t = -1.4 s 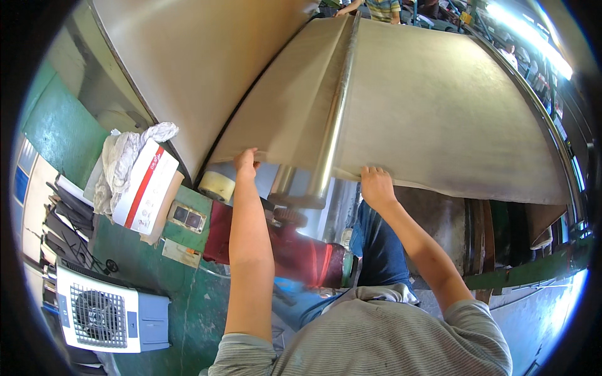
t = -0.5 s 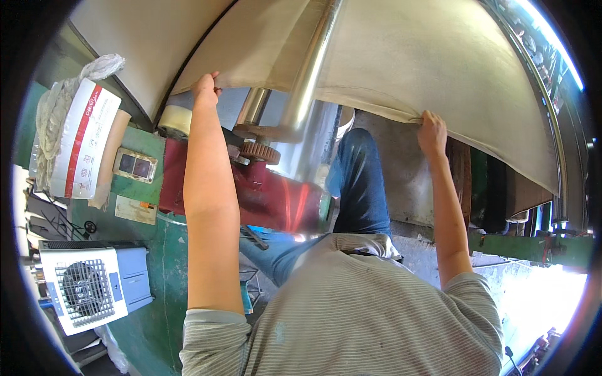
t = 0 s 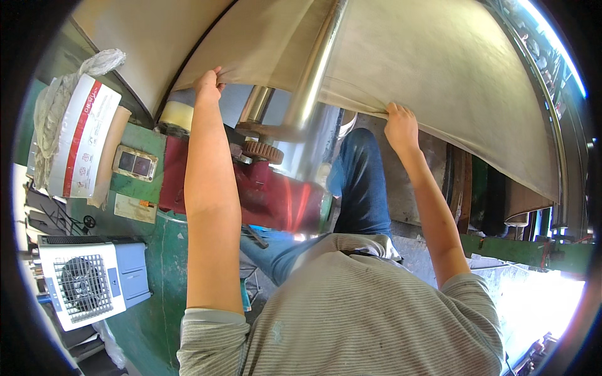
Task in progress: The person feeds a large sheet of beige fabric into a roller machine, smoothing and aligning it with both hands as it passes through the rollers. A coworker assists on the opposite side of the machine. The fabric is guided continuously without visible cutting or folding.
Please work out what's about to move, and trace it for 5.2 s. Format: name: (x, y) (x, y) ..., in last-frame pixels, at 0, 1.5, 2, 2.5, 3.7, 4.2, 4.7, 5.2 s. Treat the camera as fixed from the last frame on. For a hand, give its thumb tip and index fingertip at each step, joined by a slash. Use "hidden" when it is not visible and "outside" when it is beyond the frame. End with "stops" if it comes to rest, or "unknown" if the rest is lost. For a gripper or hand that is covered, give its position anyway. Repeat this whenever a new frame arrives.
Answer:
large beige fabric sheet: (386, 56) (380, 44) (383, 43) (381, 30) (358, 26) (361, 22) (370, 23) (392, 22)
left hand: (215, 73)/(218, 66) (217, 73)/(219, 67) (225, 70)/(227, 66) (234, 66)/(236, 65) (221, 62)/(222, 67) (233, 64)/(233, 66) (240, 60)/(242, 61) (256, 54)/(255, 56)
right hand: (394, 115)/(392, 113) (401, 112)/(400, 110) (363, 106)/(362, 102) (443, 112)/(444, 108) (363, 97)/(362, 94) (445, 113)/(452, 101) (426, 125)/(425, 121) (403, 117)/(403, 111)

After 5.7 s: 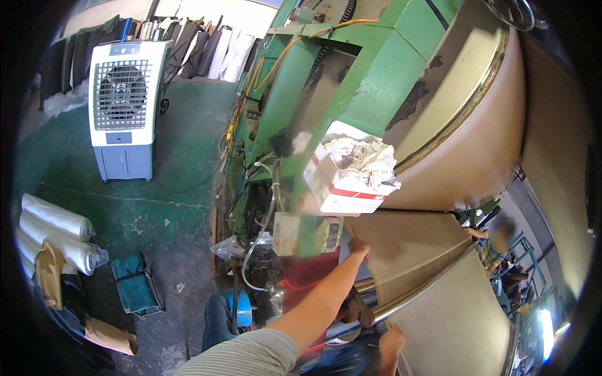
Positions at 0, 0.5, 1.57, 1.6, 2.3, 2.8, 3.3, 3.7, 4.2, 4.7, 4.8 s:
large beige fabric sheet: (447, 299) (442, 299) (444, 308) (443, 308) (446, 307) (447, 320) (443, 311) (445, 304) (447, 314) (457, 326) (459, 329)
left hand: (364, 244)/(362, 244) (365, 246)/(361, 245) (374, 254)/(372, 255) (374, 253)/(372, 254) (382, 264)/(380, 263) (381, 265)/(378, 266) (372, 257)/(372, 256) (364, 251)/(366, 252) (359, 244)/(358, 242) (353, 236)/(354, 237) (354, 242)/(354, 241)
right hand: (391, 333)/(391, 331) (407, 352)/(412, 347) (398, 341)/(399, 341) (398, 339)/(398, 338) outside outside (395, 348)/(397, 345) (398, 339)/(402, 334) (400, 369)/(399, 369) (389, 345)/(391, 343) (389, 343)/(392, 341)

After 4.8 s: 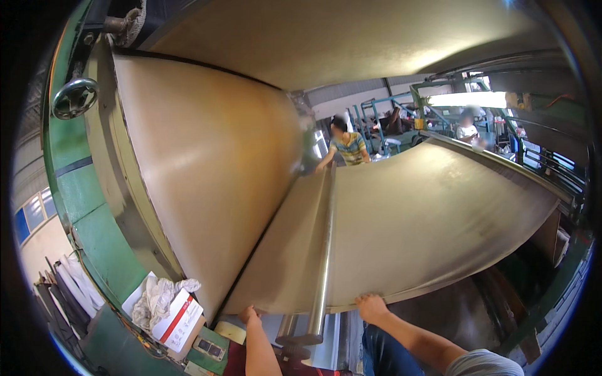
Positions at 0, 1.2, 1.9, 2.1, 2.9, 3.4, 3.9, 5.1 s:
large beige fabric sheet: (381, 226) (359, 232) (362, 242) (365, 245) (384, 244) (393, 239) (386, 235) (393, 241)
left hand: (251, 306)/(251, 305) (242, 304)/(237, 304) (245, 309)/(243, 311) (252, 305)/(252, 306) (239, 309)/(240, 304) (254, 306)/(256, 300) (240, 308)/(241, 302) (247, 307)/(249, 302)
right hand: (362, 307)/(361, 303) (386, 298)/(385, 297) (344, 312)/(342, 311) (345, 315)/(343, 312) (374, 321)/(374, 320) (345, 321)/(345, 320) (397, 293)/(396, 291) (387, 315)/(386, 315)

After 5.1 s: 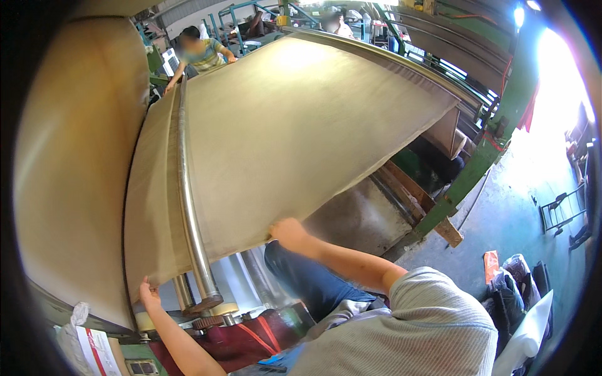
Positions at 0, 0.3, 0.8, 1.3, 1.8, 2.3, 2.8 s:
large beige fabric sheet: (259, 146) (253, 145) (204, 170) (186, 196) (189, 195) (186, 188) (199, 190)
left hand: (147, 282)/(146, 274) (138, 285)/(138, 281) (151, 281)/(152, 277) (147, 264)/(147, 265) (149, 256)/(147, 258) (143, 264)/(143, 266) (149, 256)/(149, 258)
right hand: (279, 233)/(278, 234) (256, 250)/(256, 249) (255, 229)/(247, 219) (274, 217)/(280, 211) (246, 233)/(246, 232) (271, 190)/(274, 180) (266, 216)/(264, 216)

